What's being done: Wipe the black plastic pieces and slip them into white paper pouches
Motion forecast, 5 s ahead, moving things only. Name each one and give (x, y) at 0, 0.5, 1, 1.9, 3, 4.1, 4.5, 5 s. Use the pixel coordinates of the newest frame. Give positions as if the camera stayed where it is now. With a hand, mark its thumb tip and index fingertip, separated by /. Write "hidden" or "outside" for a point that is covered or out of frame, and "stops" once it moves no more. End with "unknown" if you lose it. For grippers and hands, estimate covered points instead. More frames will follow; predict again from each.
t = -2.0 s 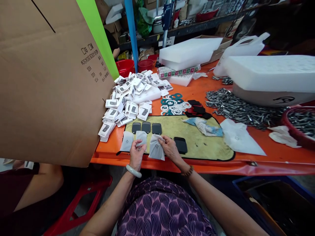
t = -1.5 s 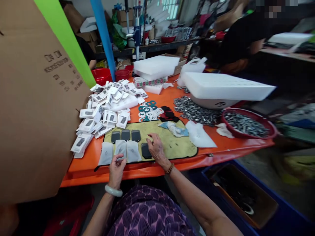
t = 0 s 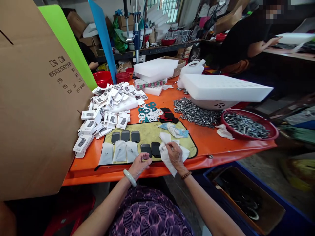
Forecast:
stack of white paper pouches: (172, 153) (178, 151) (191, 129) (193, 133) stops
white paper pouch: hidden hidden hidden (153, 167) (142, 179) (141, 162) (147, 177) (148, 172)
black plastic piece: (146, 149) (146, 149) (146, 149) (146, 149) (146, 149) (145, 147) (147, 159) (144, 156)
left hand: (154, 159)/(150, 156) (182, 154)/(180, 150) (195, 138)/(191, 134) (145, 155)/(141, 164) (144, 164)/(140, 166) (139, 166)/(141, 168) (148, 169)/(143, 171) (146, 162)/(139, 164)
right hand: (167, 145)/(167, 146) (179, 142)/(180, 144) (196, 126)/(197, 129) (148, 153)/(149, 153) (148, 164)/(152, 172) (147, 147)/(148, 141) (147, 162)/(140, 157) (150, 163)/(155, 161)

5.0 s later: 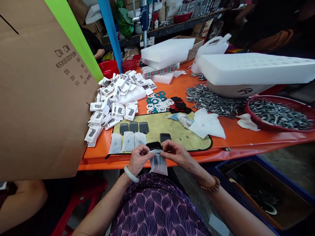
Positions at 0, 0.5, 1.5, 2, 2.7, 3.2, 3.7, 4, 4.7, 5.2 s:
white paper pouch: (158, 163) (153, 151) (154, 139) stops
white paper pouch: hidden hidden hidden (174, 149) (163, 164) (169, 175) (158, 159) (157, 155) (165, 160) (169, 173)
black plastic piece: (165, 138) (165, 138) (165, 138) (165, 138) (165, 138) (165, 138) (166, 140) (170, 138) (170, 145) (174, 151)
left hand: (156, 153)/(149, 155) (153, 143)/(148, 145) (151, 146)/(146, 143) (165, 149)/(158, 139) (163, 147)/(160, 148) (164, 155)/(158, 160) (157, 159)/(157, 162) (157, 155)/(158, 159) (170, 159)/(165, 160) (173, 161)/(166, 161)
right hand: (161, 154)/(166, 152) (157, 146)/(159, 143) (194, 131)/(201, 122) (174, 140)/(173, 141) (162, 146)/(165, 151) (169, 154)/(170, 160) (168, 144)/(165, 135) (169, 139)/(171, 134) (170, 143)/(170, 138) (171, 154)/(169, 148)

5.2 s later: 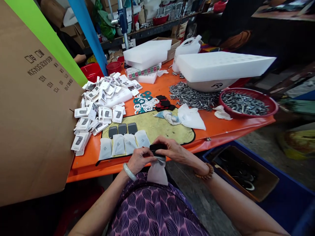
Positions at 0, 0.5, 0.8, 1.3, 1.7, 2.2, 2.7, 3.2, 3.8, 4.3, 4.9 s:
white paper pouch: (157, 171) (151, 168) (159, 159) (151, 146) (156, 135) stops
black plastic piece: (158, 149) (151, 142) (152, 142) hidden hidden hidden hidden hidden hidden hidden hidden
left hand: (158, 159)/(153, 160) (151, 148)/(146, 150) (153, 150)/(148, 152) (149, 141)/(146, 145) (139, 141)/(137, 140) (149, 148)/(146, 147) (144, 153)/(142, 153) (113, 158)/(114, 155) (93, 155)/(91, 155) (94, 155)/(93, 155) (98, 157)/(96, 156)
right hand: (156, 152)/(154, 147) (158, 151)/(162, 152) (162, 143)/(165, 146) (153, 150)/(156, 141) (156, 135)/(159, 130) (186, 118)/(186, 119) (185, 117)/(184, 119) (120, 144)/(117, 142) (97, 147)/(93, 145) (99, 146)/(94, 144) (99, 148)/(98, 145)

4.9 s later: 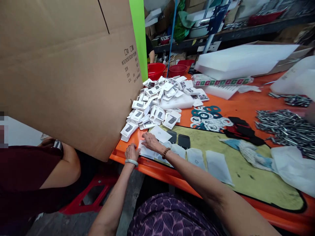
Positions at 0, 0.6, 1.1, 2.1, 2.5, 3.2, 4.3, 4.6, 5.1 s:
white paper pouch: (146, 149) (153, 149) (179, 171) (178, 157) (187, 164) (208, 182) (198, 139) stops
black plastic piece: (184, 141) (184, 141) (184, 141) (193, 137) (193, 150) (198, 155) hidden hidden hidden
left hand: (139, 149)/(137, 148) (147, 144)/(146, 147) (175, 152)/(174, 160) (177, 155)/(180, 158) (188, 160)/(185, 161) (205, 169)/(194, 167) (161, 151)/(159, 151) (158, 150)/(154, 150) (152, 142)/(146, 138)
right hand: (143, 142)/(142, 139) (151, 146)/(149, 138) (181, 157)/(182, 167) (194, 137)/(199, 134) (194, 151)/(193, 145) (210, 167)/(213, 171) (197, 134)/(197, 131) (164, 129)/(167, 130) (160, 132)/(164, 135)

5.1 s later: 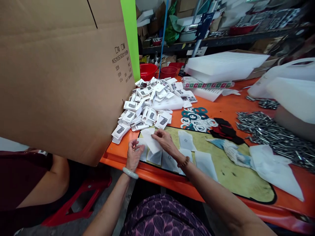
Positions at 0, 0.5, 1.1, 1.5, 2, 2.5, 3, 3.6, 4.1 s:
white paper pouch: (152, 140) (162, 164) (159, 176) (151, 167) (163, 176) (163, 182) (157, 177) (160, 172) (159, 165)
left hand: (143, 145)/(137, 141) (158, 155)/(157, 157) (153, 152)/(152, 158) (148, 149)/(146, 154) (144, 153)/(150, 153) (162, 167)/(158, 169) (157, 166)/(150, 168) (160, 167)/(157, 168) (158, 162)/(158, 167)
right hand: (152, 135)/(155, 137) (161, 151)/(161, 151) (162, 153)/(164, 158) (162, 171)/(158, 153) (162, 163)/(163, 167) (165, 163)/(167, 169) (164, 161)/(166, 166) (165, 153)/(166, 156) (162, 140)/(164, 133)

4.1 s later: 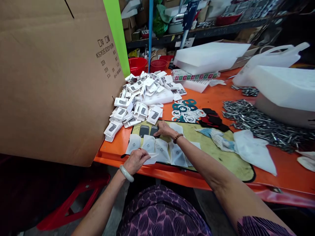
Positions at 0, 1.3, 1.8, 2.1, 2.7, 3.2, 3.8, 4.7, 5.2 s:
white paper pouch: (151, 159) (161, 178) (162, 173) (166, 171) (168, 170) (168, 169) (167, 166) (166, 137) (170, 129)
black plastic piece: (155, 131) (165, 154) (161, 151) (164, 150) (167, 151) (167, 151) (167, 149) hidden hidden
left hand: (150, 156)/(150, 161) (163, 160)/(159, 161) (163, 154)/(153, 154) (165, 155)/(157, 155) (166, 154)/(158, 156) (166, 156)/(160, 157) (167, 154)/(161, 155) (160, 143)/(154, 138) (160, 149)/(155, 145)
right hand: (154, 135)/(156, 127) (165, 158)/(165, 152) (168, 161)/(170, 164) (183, 149)/(183, 151) (179, 153)/(181, 155) (173, 157)/(176, 158) (173, 155)/(177, 155) (164, 134)/(167, 130) (183, 127)/(185, 125)

